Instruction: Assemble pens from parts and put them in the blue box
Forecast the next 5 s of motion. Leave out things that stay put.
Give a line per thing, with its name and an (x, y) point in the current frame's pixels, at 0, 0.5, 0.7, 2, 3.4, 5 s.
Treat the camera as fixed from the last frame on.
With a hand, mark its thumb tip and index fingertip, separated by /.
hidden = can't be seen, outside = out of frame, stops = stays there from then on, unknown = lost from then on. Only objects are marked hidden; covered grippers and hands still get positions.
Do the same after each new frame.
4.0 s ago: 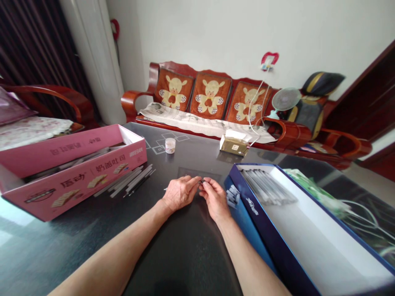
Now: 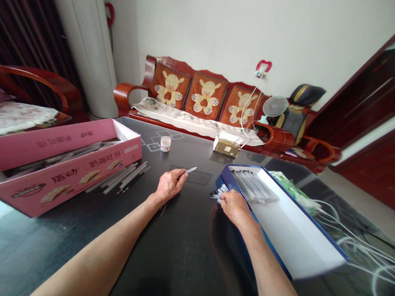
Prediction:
translucent pen cap: (219, 200) (206, 171) (201, 174) (194, 178) hidden hidden
left hand: (186, 175)/(188, 172) (187, 176)/(189, 175) (187, 177)/(189, 175) (189, 181)/(186, 182) (170, 169)/(174, 166) (150, 163)/(147, 164)
right hand: (224, 200)/(222, 204) (205, 175)/(206, 171) (204, 174)/(206, 173) (198, 176)/(199, 175) (240, 180)/(237, 181) (196, 191)/(191, 191)

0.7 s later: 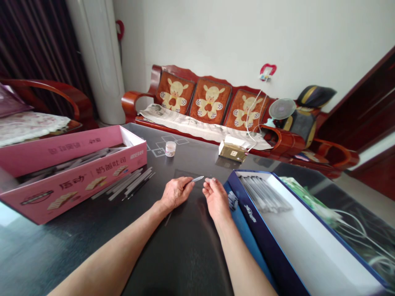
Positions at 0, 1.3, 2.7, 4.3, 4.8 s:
translucent pen cap: (207, 180) (200, 184) hidden hidden hidden
translucent gray pen barrel: hidden hidden hidden (148, 172) (173, 174)
left hand: (193, 183)/(195, 182) (194, 188)/(191, 189) (175, 175)/(179, 172) (155, 169)/(152, 170) (177, 174)/(181, 168)
right hand: (211, 180)/(212, 180) (204, 182)/(205, 181) (249, 187)/(245, 188) (202, 199)/(197, 198) (176, 222)/(167, 221)

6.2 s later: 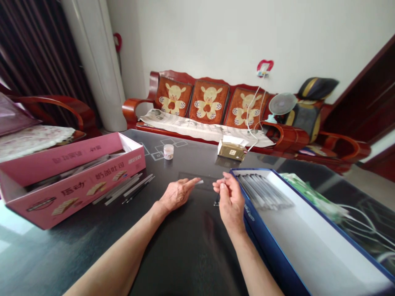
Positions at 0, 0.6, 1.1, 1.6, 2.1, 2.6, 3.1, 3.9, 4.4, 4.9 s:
translucent gray pen barrel: (191, 184) (190, 189) (191, 190) (183, 189) (178, 193) (180, 193) (181, 193) (183, 194) (183, 195) (180, 192)
thin pen refill: (219, 183) (219, 184) (208, 188) hidden hidden hidden hidden hidden hidden hidden
translucent pen cap: hidden hidden hidden hidden hidden (219, 191) (205, 193) stops
left hand: (193, 187)/(199, 178) (199, 190)/(202, 182) (198, 192)/(207, 183) (196, 188)/(199, 183) (198, 190)/(195, 189) (197, 192)/(198, 190) (196, 192)/(199, 190) (195, 195)/(200, 194) (192, 198)/(200, 197) (194, 193)/(201, 189)
right hand: (224, 183)/(224, 174) (232, 180)/(236, 178) (214, 186)/(212, 186) (230, 192)/(225, 190) (225, 204)/(223, 205) (221, 192)/(216, 188) (208, 194)/(206, 190) (209, 193)/(206, 190) (207, 194)/(205, 190) (210, 194)/(209, 190)

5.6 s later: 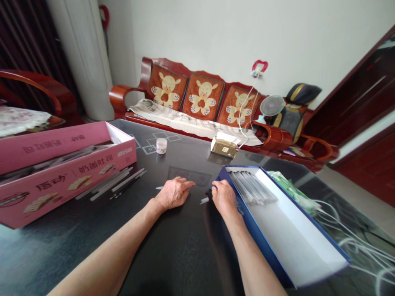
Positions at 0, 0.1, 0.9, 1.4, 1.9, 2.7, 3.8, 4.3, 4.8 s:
translucent gray pen barrel: (173, 187) (174, 188) (174, 187) (175, 187) (175, 188) (178, 183) (179, 184) (182, 173) (180, 173)
small black pen end plug: hidden (208, 191) (196, 185) (194, 184) (193, 184) (195, 186) hidden hidden hidden
left hand: (187, 190)/(195, 185) (187, 190)/(195, 185) (189, 187)/(193, 184) (190, 187)/(194, 185) (189, 187)/(192, 186) (192, 188)/(194, 187) (190, 190)/(195, 188) (186, 172)/(184, 183) (185, 171)/(185, 178)
right hand: (215, 187)/(211, 186) (212, 187)/(210, 190) (199, 184)/(197, 181) (197, 185)/(195, 181) (195, 186)/(193, 183) (197, 187)/(195, 187) (195, 187)/(193, 192) (194, 183)/(188, 192) (187, 187)/(182, 195)

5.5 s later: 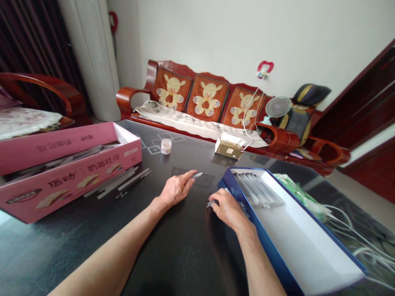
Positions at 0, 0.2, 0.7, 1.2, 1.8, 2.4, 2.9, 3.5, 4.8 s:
translucent gray pen barrel: (190, 178) (191, 183) (193, 187) (193, 189) (193, 190) (215, 176) hidden hidden hidden
translucent pen cap: (210, 203) (210, 193) (207, 188) (203, 189) (203, 190) (230, 185) hidden hidden hidden
left hand: (193, 180)/(197, 172) (194, 184)/(199, 180) (196, 190)/(201, 187) (196, 190)/(196, 194) (195, 189)/(194, 194) (189, 180)/(194, 165) (183, 177)/(189, 168) (185, 179)/(190, 172) (144, 169)/(140, 168)
right hand: (216, 203)/(209, 202) (213, 196)/(210, 196) (211, 190)/(208, 187) (208, 187)/(208, 185) (206, 188)/(206, 188) (231, 186)/(228, 183) (250, 191)/(248, 193) (205, 197)/(200, 194) (206, 196)/(201, 196)

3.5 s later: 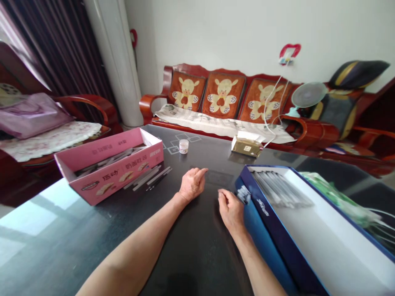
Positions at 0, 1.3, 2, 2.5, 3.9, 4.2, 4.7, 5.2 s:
translucent gray pen barrel: hidden (165, 166) (196, 170) (190, 164) (195, 174) (195, 177) (200, 178) (199, 179)
thin pen refill: hidden hidden hidden hidden (229, 169) (224, 170) (214, 174) hidden
left hand: (202, 175)/(207, 170) (167, 167)/(163, 167) (193, 171)/(194, 167) (189, 168)/(191, 162) (200, 176)/(205, 167) (203, 178)/(208, 172) stops
right hand: (221, 193)/(217, 190) (223, 192)/(217, 192) (206, 200)/(201, 197) (183, 200)/(183, 203) (243, 166)/(249, 161) (236, 166)/(241, 163) (222, 172)/(219, 169) (231, 187)/(230, 186)

